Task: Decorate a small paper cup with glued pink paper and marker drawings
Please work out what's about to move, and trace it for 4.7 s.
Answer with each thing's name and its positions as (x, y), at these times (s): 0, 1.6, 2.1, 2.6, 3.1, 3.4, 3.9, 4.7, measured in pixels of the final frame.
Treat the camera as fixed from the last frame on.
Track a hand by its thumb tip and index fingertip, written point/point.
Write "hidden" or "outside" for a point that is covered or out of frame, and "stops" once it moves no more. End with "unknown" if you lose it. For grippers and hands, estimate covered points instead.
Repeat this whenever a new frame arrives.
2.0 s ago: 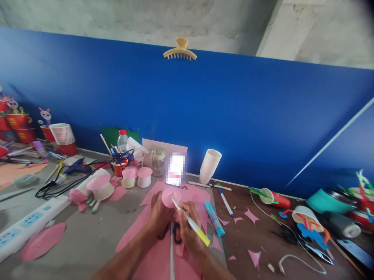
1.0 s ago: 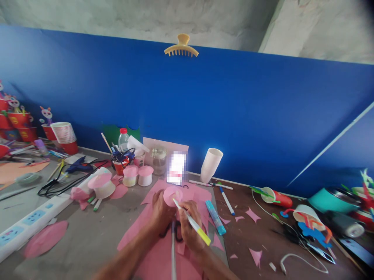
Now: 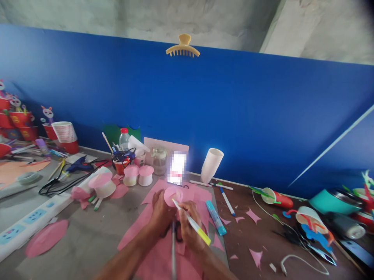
right hand: (183, 209)/(178, 209) (188, 208)/(181, 201) (185, 210)/(178, 208) (184, 209)/(178, 207) (184, 209)/(177, 209) (185, 210)/(178, 209) (183, 209)/(177, 209) (186, 208)/(180, 205)

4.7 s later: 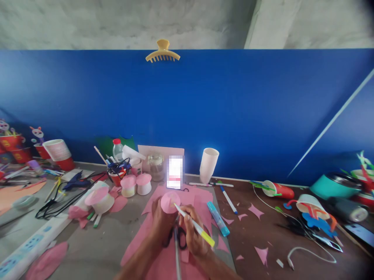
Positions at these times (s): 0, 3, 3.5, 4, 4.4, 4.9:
white marker with yellow cap: (195, 224) (192, 229) (192, 229) (190, 231) stops
right hand: (185, 215)/(179, 213) (183, 216)/(178, 214) (182, 217)/(178, 216) (180, 221)/(176, 218) stops

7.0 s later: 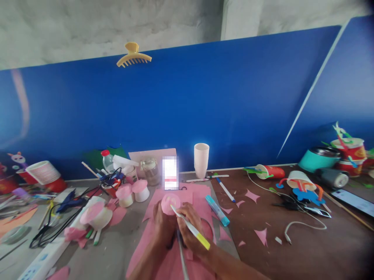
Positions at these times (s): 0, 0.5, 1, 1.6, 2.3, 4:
right hand: (181, 217)/(176, 216) (182, 216)/(176, 215) (182, 217)/(176, 215) (180, 218)/(175, 216) (180, 216)/(175, 217) (183, 214)/(179, 205)

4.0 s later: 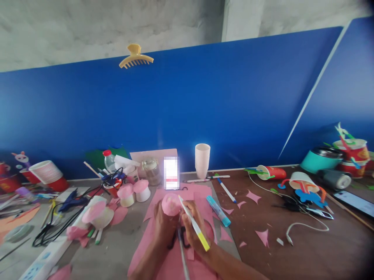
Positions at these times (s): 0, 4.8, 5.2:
white marker with yellow cap: (194, 223) (187, 224) (179, 234)
small paper cup with pink top: (171, 205) (132, 207) (132, 207)
left hand: (176, 210)/(170, 200) (160, 211)/(165, 210) (156, 212)/(158, 207)
right hand: (184, 214)/(180, 205) (177, 215)/(171, 206) (169, 230)/(163, 222)

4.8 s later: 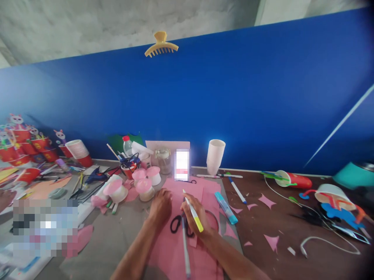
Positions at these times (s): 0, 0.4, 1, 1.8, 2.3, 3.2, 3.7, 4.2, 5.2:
white marker with yellow cap: (193, 212) (185, 220) (187, 224) (200, 228) (216, 238) (225, 238) (225, 239) (202, 272) (213, 269)
black-handled scissors: (181, 221) (181, 221) (188, 231) (201, 237) (220, 247) hidden hidden (245, 244) (245, 244)
long white glue stick: (186, 249) (186, 249) (195, 262) (215, 273) outside outside outside stops
thin metal ring: (209, 222) (209, 222) (209, 222) hidden hidden hidden hidden (190, 243) (199, 237)
left hand: (168, 197)/(173, 197) (164, 197)/(166, 193) (165, 196)/(165, 196) (163, 194)/(166, 195) (166, 197)/(173, 192) (172, 201)/(176, 197) (175, 206)/(179, 207) (176, 203)/(177, 198) (177, 204)/(182, 201)
right hand: (185, 202)/(179, 193) (175, 214)/(170, 207) (176, 219)/(172, 214) (190, 229)/(185, 217) (207, 239)/(202, 226) (222, 228)/(211, 225) (218, 230)/(205, 221) (195, 269)/(185, 259) (207, 258)/(195, 250)

